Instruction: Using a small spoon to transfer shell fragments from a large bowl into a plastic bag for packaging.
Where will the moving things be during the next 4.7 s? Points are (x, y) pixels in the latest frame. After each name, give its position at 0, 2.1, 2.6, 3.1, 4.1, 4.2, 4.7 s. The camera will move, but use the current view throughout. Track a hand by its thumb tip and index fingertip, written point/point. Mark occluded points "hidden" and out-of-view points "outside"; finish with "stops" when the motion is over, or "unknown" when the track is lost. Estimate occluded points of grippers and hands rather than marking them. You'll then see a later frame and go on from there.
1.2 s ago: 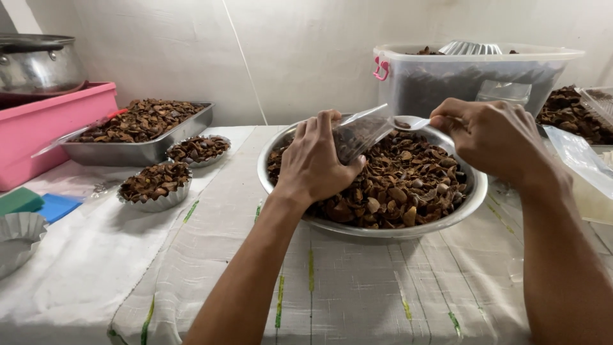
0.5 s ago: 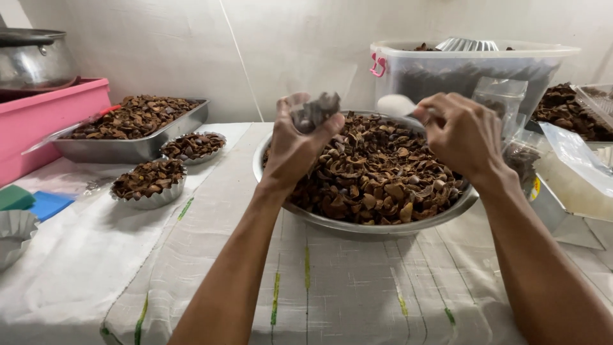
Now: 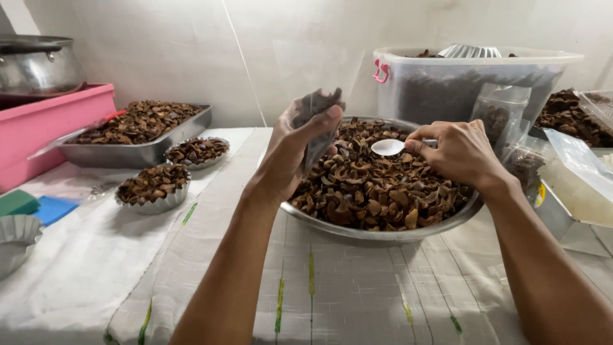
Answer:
small white plastic spoon: (403, 146) (407, 160) stops
clear plastic bag of shell fragments: (317, 123) (488, 165) (487, 146) stops
clear plastic zip bag: (580, 161) (580, 161) (559, 151) (485, 167) (397, 230) stops
right hand: (409, 142)/(410, 145) (502, 132)/(505, 125) (543, 148)/(579, 165) (527, 120)/(512, 130) (426, 204)/(410, 208) (426, 194)/(406, 202) (427, 210)/(414, 220)

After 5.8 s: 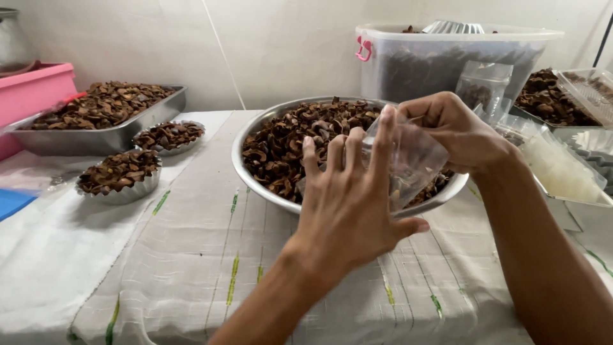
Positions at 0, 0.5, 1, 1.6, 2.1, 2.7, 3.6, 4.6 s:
small white plastic spoon: hidden hidden hidden hidden (390, 142) (391, 145) (394, 137) (396, 100)
clear plastic zip bag: (402, 163) (405, 142) (402, 132) (403, 123) (359, 117) (350, 114) (339, 121) (334, 119)
left hand: (427, 235)/(386, 112) (394, 190)/(380, 84) (379, 174)/(376, 86) (418, 173)/(378, 89) (363, 156)/(345, 98) (369, 145)/(337, 94) (351, 150)/(325, 106) (355, 148)/(319, 111)
right hand: (398, 136)/(398, 151) (419, 147)/(412, 143) (403, 139)/(394, 119) (406, 96)/(391, 97) (395, 146)/(394, 147) (392, 148)/(398, 153) (404, 136)/(399, 137) (404, 111)/(399, 95)

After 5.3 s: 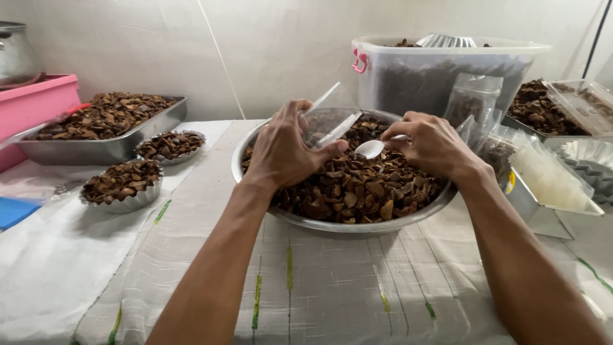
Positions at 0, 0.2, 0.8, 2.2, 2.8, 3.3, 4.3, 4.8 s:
small white plastic spoon: (385, 144) (383, 149) (376, 154) (395, 113) (384, 146) stops
left hand: (346, 146)/(311, 109) (347, 149)/(312, 111) (345, 151)/(313, 114) (345, 153)/(317, 115) (342, 154)/(324, 111) (342, 154)/(323, 116) (334, 153)/(319, 113) (331, 152)/(320, 114)
right hand: (387, 147)/(387, 144) (381, 148)/(382, 148) (376, 151)/(375, 152) (398, 117)/(401, 112) (386, 148)/(386, 152) (380, 150)/(377, 150) (386, 148)/(382, 150) (385, 151)/(381, 150)

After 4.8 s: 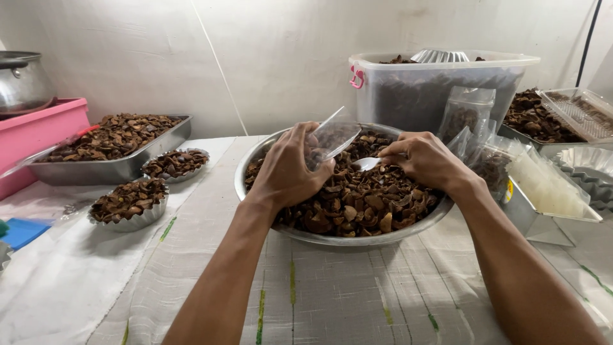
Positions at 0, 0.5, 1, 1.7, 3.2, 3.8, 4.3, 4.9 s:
small white plastic spoon: (381, 160) (376, 159) (387, 139) (390, 123) (390, 145) (382, 123) (379, 158) (379, 154)
left hand: (330, 166)/(318, 131) (341, 163)/(317, 130) (346, 166)/(318, 129) (343, 170)/(317, 130) stops
right hand: (383, 163)/(379, 163) (379, 158)/(375, 158) (393, 140)/(390, 139) (395, 127)/(395, 123) (394, 142)/(390, 146) (388, 127)/(388, 124) (382, 158)/(380, 162) (385, 153)/(381, 159)

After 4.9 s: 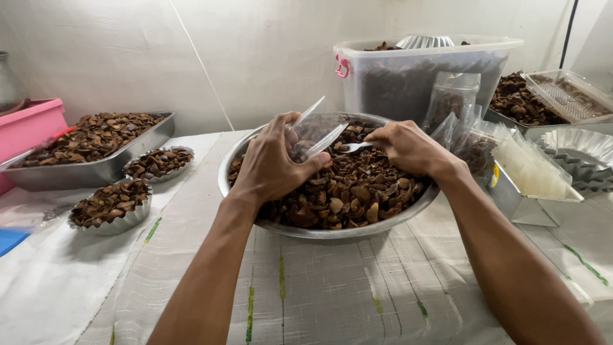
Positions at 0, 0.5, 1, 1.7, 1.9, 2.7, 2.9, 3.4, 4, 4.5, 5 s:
small white plastic spoon: (366, 145) (381, 112) (369, 107) (363, 146) (370, 139) (362, 112) (375, 131) (363, 147) (357, 149) (362, 143) (381, 123)
right hand: (372, 143)/(368, 150) (399, 117)/(388, 111) (381, 114)/(374, 107) (370, 147)/(369, 150) (374, 137)/(374, 142) (370, 120)/(368, 113) (379, 133)/(379, 131) (368, 150)/(366, 153) (361, 148)/(358, 151) (367, 143)/(362, 141) (390, 126)/(386, 126)

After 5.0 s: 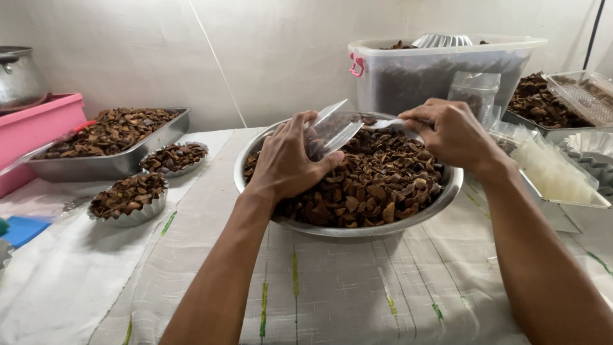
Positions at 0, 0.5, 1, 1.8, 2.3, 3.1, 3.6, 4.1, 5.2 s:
small white plastic spoon: (396, 122) (375, 112) (375, 149) (394, 113) (382, 113) (379, 144) (381, 148) (388, 133) (382, 147)
left hand: (340, 157)/(316, 118) (338, 159)/(315, 122) (338, 154)/(316, 114) (337, 159)/(314, 117) (339, 153)/(315, 115) (327, 161)/(314, 108) (343, 156)/(317, 107) (346, 155)/(318, 109) (333, 160)/(317, 111)
right hand: (406, 125)/(401, 125) (385, 122)/(383, 113) (379, 150)/(380, 150) (404, 116)/(402, 114) (389, 121)/(387, 113) (381, 145)/(380, 144) (384, 147)/(383, 149) (394, 133)/(392, 134) (381, 147)/(383, 146)

